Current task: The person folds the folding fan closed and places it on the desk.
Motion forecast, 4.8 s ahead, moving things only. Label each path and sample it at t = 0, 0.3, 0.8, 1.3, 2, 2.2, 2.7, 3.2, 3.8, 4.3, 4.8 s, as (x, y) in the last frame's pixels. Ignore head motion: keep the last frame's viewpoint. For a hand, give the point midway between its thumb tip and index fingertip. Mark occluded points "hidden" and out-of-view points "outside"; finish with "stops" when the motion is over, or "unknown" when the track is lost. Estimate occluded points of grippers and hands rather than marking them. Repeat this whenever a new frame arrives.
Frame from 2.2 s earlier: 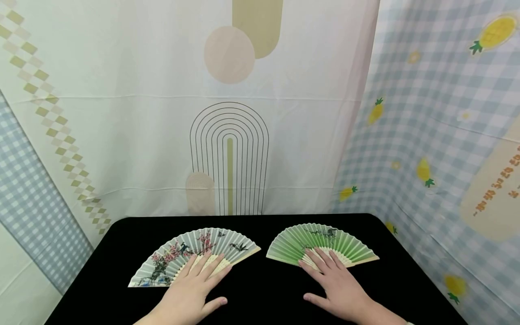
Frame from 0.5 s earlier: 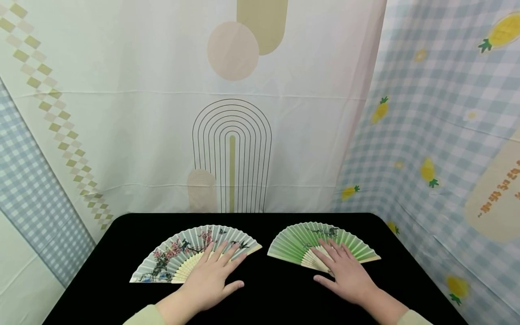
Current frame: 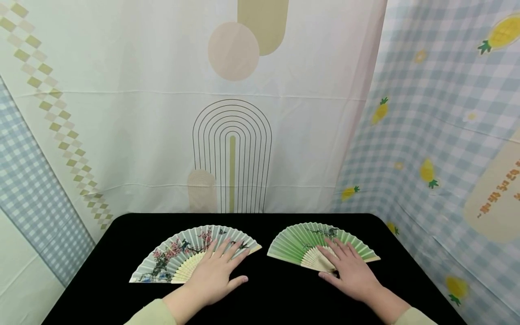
right hand: (320, 259) (322, 258) (327, 255) (332, 253) (338, 251) (340, 250) (343, 251) (347, 250) (354, 249) (358, 248) (361, 247)

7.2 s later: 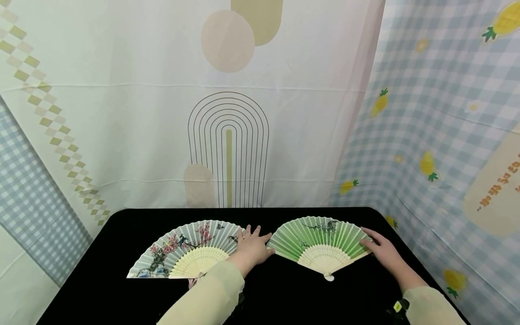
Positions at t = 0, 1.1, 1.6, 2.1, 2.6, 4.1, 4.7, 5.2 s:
green folding fan: (322, 243) (322, 244) (323, 244) (323, 244) (324, 244) (325, 233) (320, 231) (315, 230)
right hand: (362, 234) (367, 233) (367, 232) (368, 229) (370, 227) (375, 222) (370, 220) (366, 219)

